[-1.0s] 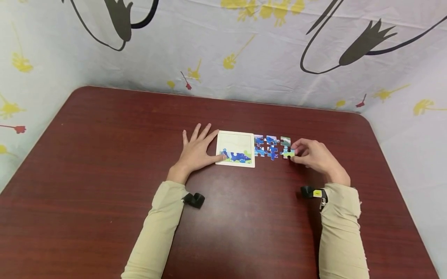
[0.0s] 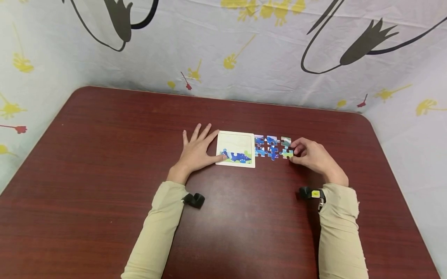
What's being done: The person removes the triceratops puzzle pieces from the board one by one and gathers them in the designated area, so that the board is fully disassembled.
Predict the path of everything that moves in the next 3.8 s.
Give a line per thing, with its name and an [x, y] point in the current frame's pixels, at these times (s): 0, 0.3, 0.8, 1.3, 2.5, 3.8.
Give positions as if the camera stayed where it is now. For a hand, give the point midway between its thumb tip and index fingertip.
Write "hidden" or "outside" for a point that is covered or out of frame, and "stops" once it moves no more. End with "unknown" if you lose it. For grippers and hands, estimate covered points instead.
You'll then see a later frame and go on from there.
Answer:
right hand: [295, 154] [295, 154] [245, 156] [231, 158] stops

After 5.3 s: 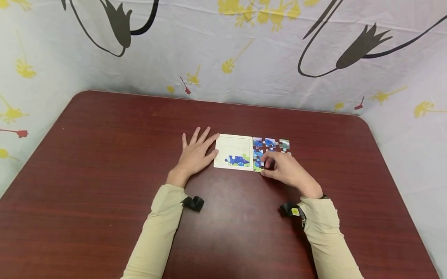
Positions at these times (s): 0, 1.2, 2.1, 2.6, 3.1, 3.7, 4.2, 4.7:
dark blue puzzle piece with dinosaur legs: [235, 161] [235, 161] [235, 161] [235, 160] [234, 161] [235, 158] [264, 157] [276, 165]
right hand: [266, 168] [264, 162] [240, 162] [240, 162] [241, 161] [245, 158] [273, 159] [285, 166]

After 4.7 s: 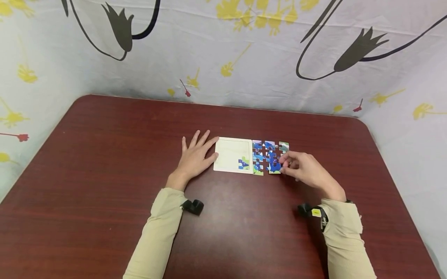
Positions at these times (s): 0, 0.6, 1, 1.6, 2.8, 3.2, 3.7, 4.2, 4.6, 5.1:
green corner puzzle piece with blue patch: [244, 164] [244, 164] [244, 164] [244, 164] [244, 164] [243, 163] [244, 163] [245, 163] [260, 159] [291, 168]
right hand: [285, 168] [284, 170] [283, 170] [284, 169] [250, 166] [250, 165] [250, 165] [251, 165] [269, 161] [298, 170]

